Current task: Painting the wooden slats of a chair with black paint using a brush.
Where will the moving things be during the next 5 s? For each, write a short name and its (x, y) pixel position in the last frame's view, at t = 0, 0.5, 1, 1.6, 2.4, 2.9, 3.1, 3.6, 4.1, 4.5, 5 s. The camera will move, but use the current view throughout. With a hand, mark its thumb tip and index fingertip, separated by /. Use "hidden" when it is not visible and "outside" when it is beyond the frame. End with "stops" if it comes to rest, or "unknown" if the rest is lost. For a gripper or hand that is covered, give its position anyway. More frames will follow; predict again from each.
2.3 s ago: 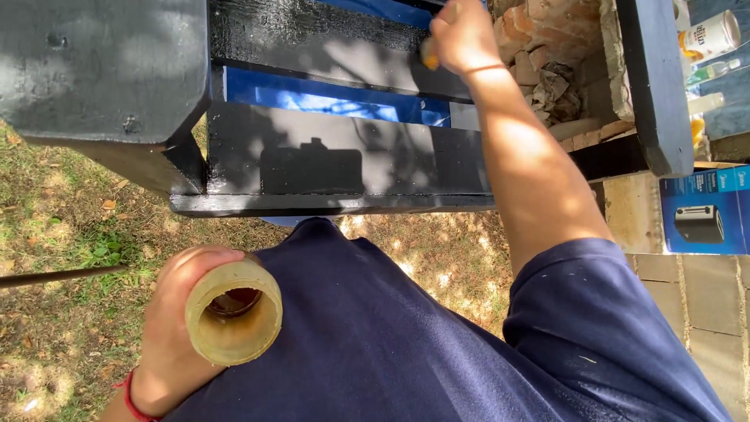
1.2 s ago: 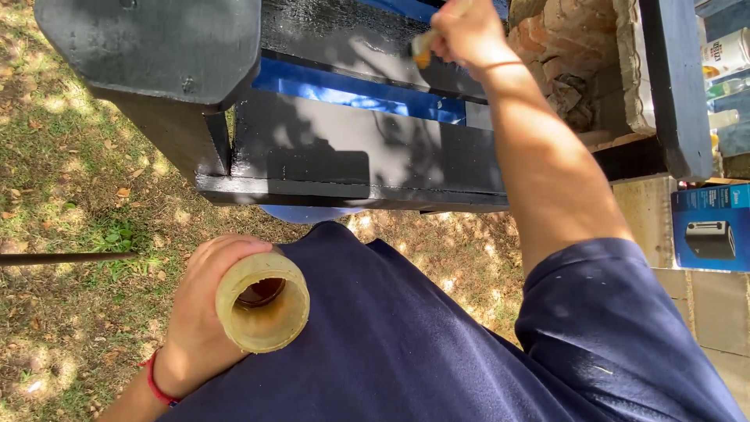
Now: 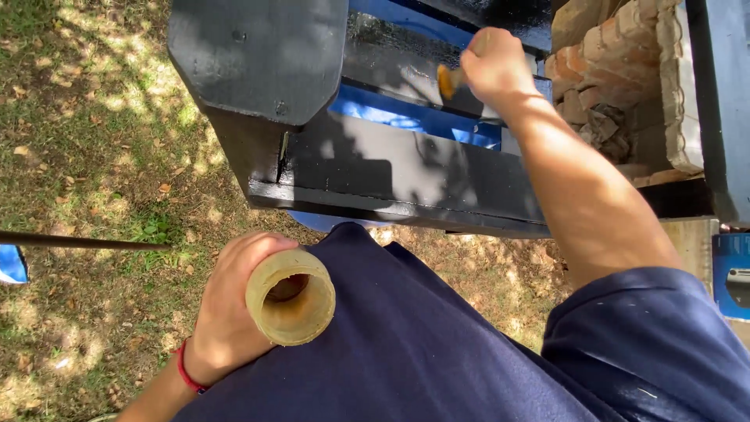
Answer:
yellowish glass jar: (289, 293) (288, 299) (313, 280) (314, 273) (321, 271) (310, 276) (309, 275) (295, 286) (289, 294) (272, 293) (272, 298)
wooden-handled paintbrush: (462, 73) (406, 50) (561, 99) (559, 99) (572, 98) (536, 56) (564, 76) (412, 18) (389, 29) (451, 68) (420, 67)
left hand: (310, 298)/(296, 252) (310, 305)/(297, 256) (332, 292)/(327, 239) (332, 288)/(326, 234) (337, 287)/(333, 232) (330, 289)/(321, 235) (329, 289)/(318, 234) (317, 290)/(301, 245) (311, 296)/(288, 251) (296, 309)/(263, 249) (294, 308)/(262, 252)
right hand: (476, 59)/(473, 66) (418, 36)/(414, 44) (581, 110)/(572, 99) (572, 85)/(579, 80) (585, 91)/(592, 81) (556, 44)/(557, 44) (576, 54)/(564, 59) outside/(421, 27) (412, 20)/(405, 32) (455, 62)/(453, 66) (432, 49)/(422, 56)

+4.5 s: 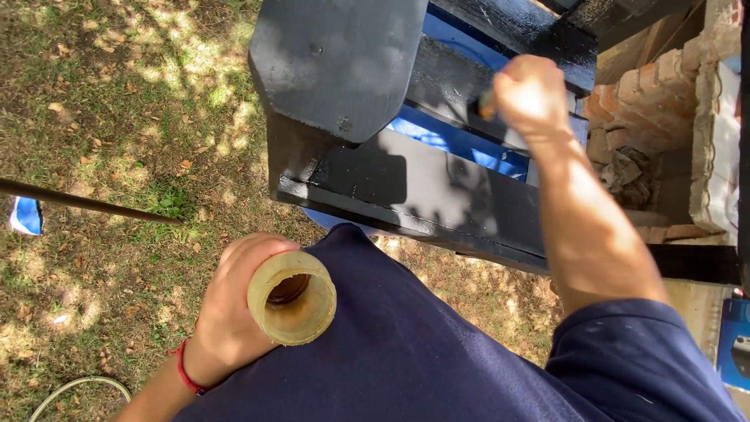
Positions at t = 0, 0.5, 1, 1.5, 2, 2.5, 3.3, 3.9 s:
yellowish glass jar: (291, 294) (290, 300) (303, 298) (442, 254) (574, 225) (590, 228) (592, 229) (571, 207)
wooden-handled paintbrush: (493, 98) (465, 94) (468, 109) (636, 362) (600, 414) (602, 388) (644, 309) (611, 288)
left hand: (311, 313)/(289, 249) (309, 313)/(287, 252) (325, 316)/(307, 256) (460, 249)/(464, 208) (576, 242)/(593, 186) (592, 240)/(618, 179) (592, 233)/(614, 181) (575, 208)/(594, 157)
right hand: (499, 94)/(496, 97) (480, 78)/(468, 83) (476, 90)/(478, 99) outside outside outside (647, 345)/(665, 320) (644, 333)/(644, 306)

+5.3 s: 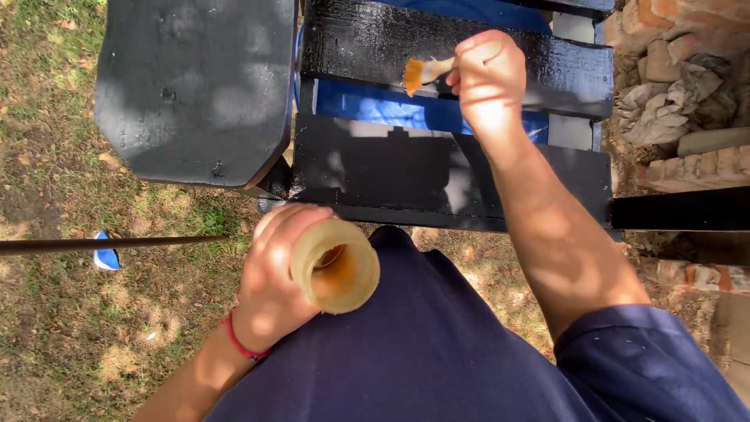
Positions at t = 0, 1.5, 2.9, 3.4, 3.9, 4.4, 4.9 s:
yellowish glass jar: (332, 261) (332, 283) (324, 278) (321, 283) (312, 286) (313, 289) (318, 291)
wooden-handled paintbrush: (443, 67) (582, 80) (555, 77) (567, 71) (572, 86) (543, 85) (473, 80)
left hand: (345, 259)/(327, 215) (346, 290)/(337, 239) (338, 283)/(329, 232) (339, 291)/(328, 238) (330, 295)/(316, 242) (330, 299)/(318, 245) (337, 302)/(321, 248)
right hand: (473, 55)/(462, 50) (600, 62)/(594, 70) (572, 60)/(561, 70) (582, 46)/(581, 49) (583, 69)/(581, 70) (560, 69)/(559, 74) (490, 64)/(487, 67)

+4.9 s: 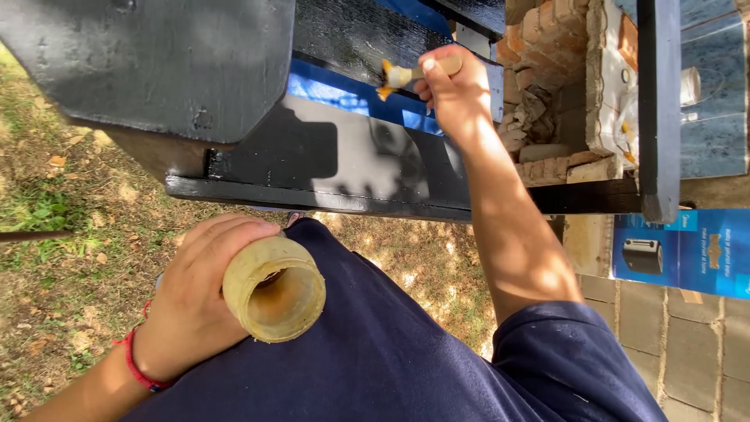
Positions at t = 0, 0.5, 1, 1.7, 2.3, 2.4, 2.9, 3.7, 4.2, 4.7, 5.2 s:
yellowish glass jar: (271, 282) (240, 303) (219, 320) (229, 322) (213, 330) (214, 331) (207, 333) (255, 291) (260, 284) (256, 283) (255, 280)
wooden-handled paintbrush: (415, 74) (398, 62) (402, 53) (358, 30) outside outside outside (465, 84) (538, 122) (513, 129) (517, 125)
left hand: (292, 293)/(275, 233) (265, 303)/(234, 251) (245, 317)/(199, 266) (259, 318)/(214, 268) (252, 320)/(193, 279) (253, 325)/(187, 283) (248, 323)/(183, 287) (277, 304)/(260, 244) (285, 302)/(273, 237) (282, 299)/(269, 234) (279, 295)/(269, 232)
right hand: (432, 61)/(427, 64) (408, 37)/(395, 54) (407, 28)/(427, 48) (365, 2)/(362, 31) outside outside outside (480, 69)/(476, 72) (553, 126)/(541, 123) (523, 125)/(523, 133) (525, 126)/(526, 143)

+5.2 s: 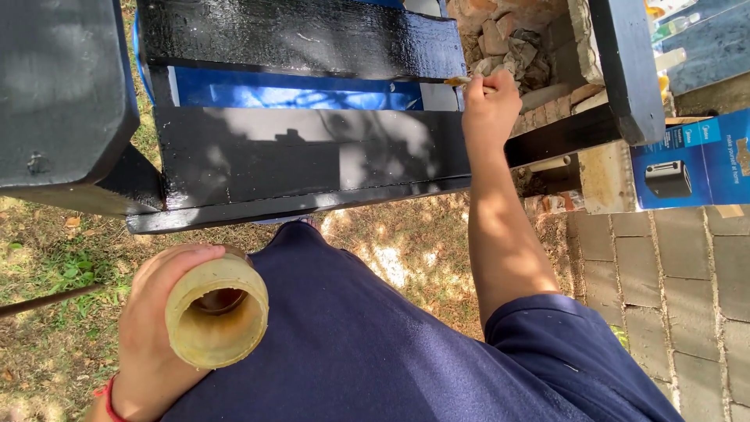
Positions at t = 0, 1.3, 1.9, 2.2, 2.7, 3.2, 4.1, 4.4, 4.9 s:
yellowish glass jar: (218, 306) (239, 303) (215, 321) (217, 322) (221, 325) (237, 317) (215, 331) (204, 339) (215, 344)
wooden-handled paintbrush: (471, 82) (465, 105) (393, 95) (406, 95) (420, 97) (444, 97) (331, 86) (262, 89) (281, 85)
left hand: (248, 314)/(220, 256) (265, 306)/(244, 255) (244, 338)/(214, 272) (243, 342)/(216, 271) (244, 347)/(217, 274) (260, 339)/(238, 267) (238, 342)/(212, 280) (233, 335)/(196, 287) (233, 333)/(203, 293)
right hand: (480, 81)/(485, 99) (471, 129)/(459, 128) (398, 120)/(397, 114) (409, 119)/(407, 115) (426, 120)/(423, 121) (455, 125)/(442, 108) (344, 115)/(337, 110) (288, 118)/(274, 93) (284, 72)/(304, 77)

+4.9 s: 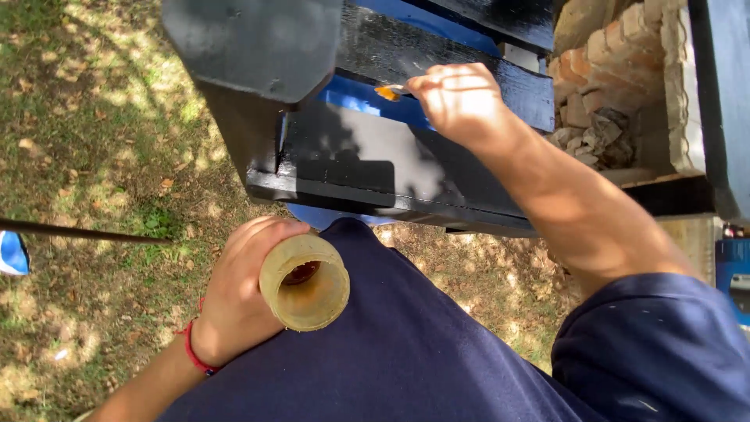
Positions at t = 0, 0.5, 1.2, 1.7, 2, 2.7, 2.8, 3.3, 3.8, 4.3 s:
yellowish glass jar: (304, 278) (286, 314) (281, 338) (276, 362) (282, 367) (278, 365) (278, 364) (272, 363) (264, 367) (257, 368)
wooden-handled paintbrush: (404, 90) (445, 104) (428, 107) (391, 109) (364, 95) (343, 61) (349, 75) (350, 98) (352, 83) (379, 94)
left hand: (318, 276)/(308, 232) (308, 307)/(275, 270) (307, 336)/(264, 297) (299, 354)/(244, 324) (298, 354)/(244, 335) (294, 355)/(233, 333) (294, 356)/(233, 332) (286, 352)/(228, 333) (276, 353)/(221, 337) (271, 356)/(212, 337)
right hand: (412, 80)/(424, 88) (471, 103)/(475, 111) (437, 87)/(438, 90) (407, 101)/(409, 113) (369, 96)/(355, 96) (333, 70)/(349, 66) (358, 87)/(357, 73) (341, 95)/(332, 95) (344, 85)/(358, 85) (367, 96)/(372, 85)

